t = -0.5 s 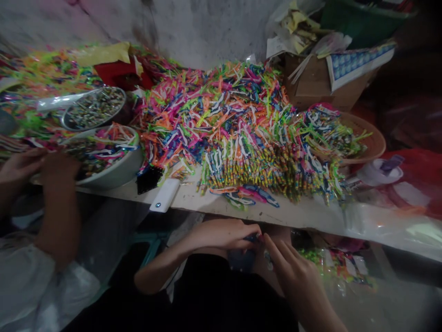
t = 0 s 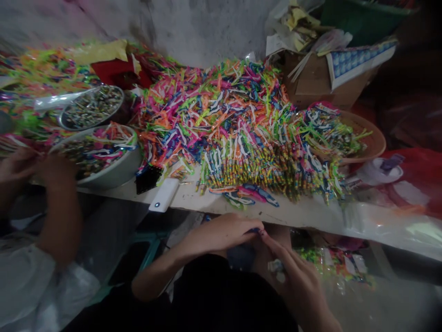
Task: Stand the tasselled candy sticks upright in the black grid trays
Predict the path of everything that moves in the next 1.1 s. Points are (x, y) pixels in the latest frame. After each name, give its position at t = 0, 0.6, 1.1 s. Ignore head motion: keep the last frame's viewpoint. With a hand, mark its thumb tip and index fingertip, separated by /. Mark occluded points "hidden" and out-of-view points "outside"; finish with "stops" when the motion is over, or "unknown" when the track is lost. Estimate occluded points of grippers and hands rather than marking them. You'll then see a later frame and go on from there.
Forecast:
handful of wrapped candy sticks: (277, 269) (287, 255) (293, 279)
bunch of blue and white tassels: (249, 231) (237, 231) (234, 233)
right hand: (273, 259)/(261, 239) (269, 249)/(266, 238) (282, 262)/(271, 244)

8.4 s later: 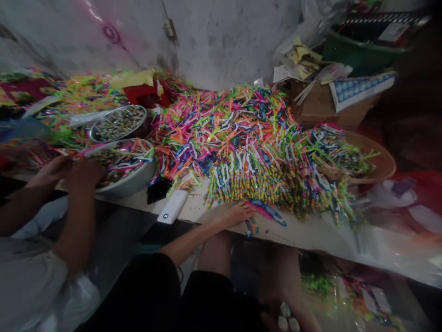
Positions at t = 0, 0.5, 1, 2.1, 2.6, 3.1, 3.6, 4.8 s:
bunch of multicoloured tassels: (249, 221) (251, 224) (249, 269) (248, 310) (250, 310) (252, 284) (239, 275) (225, 253)
handful of wrapped candy sticks: hidden (292, 284) (275, 261) (273, 303) (274, 302) (287, 274) (295, 291) (269, 244)
green-tasselled candy stick: hidden hidden hidden hidden hidden hidden (274, 271) (247, 236)
left hand: (246, 216)/(256, 215) (249, 226)/(257, 217) unknown

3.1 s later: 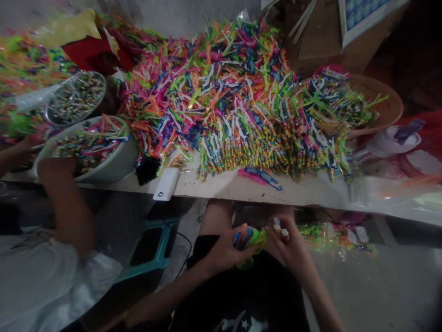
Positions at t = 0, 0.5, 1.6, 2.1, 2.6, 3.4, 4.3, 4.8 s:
bunch of multicoloured tassels: (247, 242) (231, 238) (214, 221) (201, 200) (203, 196) (207, 199) (187, 191) (188, 182)
handful of wrapped candy sticks: (280, 230) (286, 245) (263, 206) (251, 145) (248, 194) (253, 200) (224, 160) (217, 161)
green-tasselled candy stick: hidden (266, 230) (242, 202) (243, 138) hidden hidden hidden hidden
left hand: (258, 248)/(258, 239) (247, 245)/(255, 230) (226, 218)/(226, 213) (209, 194)/(213, 194) (209, 191)/(222, 181) (218, 196)/(229, 187) (191, 177)/(197, 185) (197, 177)/(196, 183)
right hand: (267, 230)/(269, 222) (279, 242)/(262, 220) (252, 207)/(254, 209) (243, 142)/(243, 140) (228, 195)/(229, 188) (237, 200)/(233, 197) (218, 158)/(223, 159) (209, 162)/(213, 160)

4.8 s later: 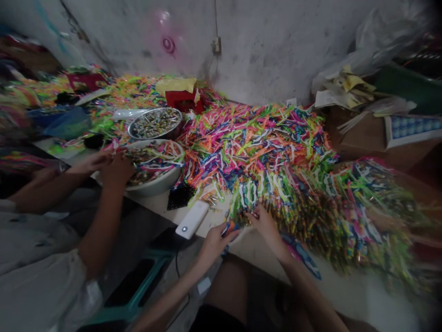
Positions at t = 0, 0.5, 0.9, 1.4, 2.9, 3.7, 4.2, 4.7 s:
bunch of multicoloured tassels: (227, 232) (236, 251) (241, 258) (242, 265) (225, 218) (223, 217) (223, 217) (227, 208)
handful of wrapped candy sticks: (256, 215) (271, 248) (277, 258) (275, 269) hidden hidden hidden hidden
left hand: (238, 231)/(234, 235) (249, 253)/(256, 242) (256, 258)/(264, 250) (257, 264)/(267, 255) (229, 218)/(226, 214) (228, 218)/(226, 213) (229, 217)/(225, 214) (233, 202)/(231, 200)
right hand: (248, 214)/(251, 212) (266, 253)/(263, 244) (277, 266)/(268, 254) (276, 275)/(267, 269) (232, 216)/(231, 211) (231, 214)/(224, 206) (230, 212)/(228, 204) (235, 209)/(232, 198)

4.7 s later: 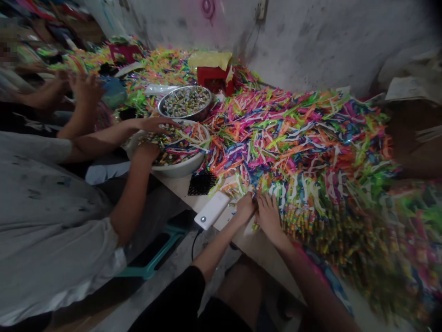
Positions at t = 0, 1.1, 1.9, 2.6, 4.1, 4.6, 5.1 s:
bunch of multicoloured tassels: (247, 205) (232, 204) (220, 226) (233, 224) (240, 208) (238, 206) (237, 205)
handful of wrapped candy sticks: hidden (238, 202) (234, 202) (235, 193) hidden hidden hidden
left hand: (255, 201)/(252, 198) (240, 206)/(238, 204) (230, 220)/(228, 225) (242, 221)/(243, 220) (244, 212)/(244, 211) (243, 208)/(244, 208) (242, 207)/(243, 207)
right hand: (257, 209)/(256, 196) (239, 215)/(237, 195) (233, 209)/(232, 204) (231, 191)/(235, 193) (254, 189)/(254, 187) (249, 187)/(251, 187) (241, 189)/(244, 186)

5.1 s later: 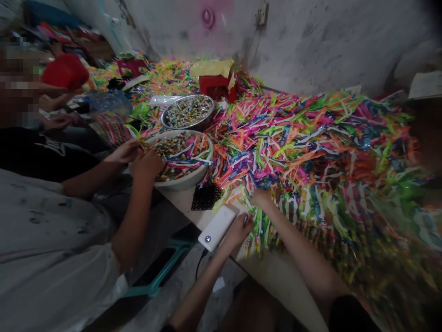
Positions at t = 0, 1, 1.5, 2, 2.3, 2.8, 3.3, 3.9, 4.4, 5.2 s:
bunch of multicoloured tassels: (245, 221) (249, 195) (254, 193) (247, 230) (251, 271) (306, 310) outside outside outside outside
handful of wrapped candy sticks: hidden (290, 254) (302, 297) (277, 260) (283, 264) outside outside hidden hidden outside
orange-tasselled candy stick: hidden hidden hidden hidden hidden hidden hidden outside outside (410, 320)
left hand: (250, 224)/(251, 223) (258, 196)/(251, 188) (263, 193)/(256, 190) (265, 231)/(258, 225) (267, 279)/(259, 265) (324, 323)/(317, 314) outside outside outside outside
right hand: (249, 202)/(251, 198) (283, 253)/(278, 241) (303, 303)/(295, 281) (275, 262)/(268, 260) (282, 268)/(274, 261) (330, 319)/(321, 310) outside unknown

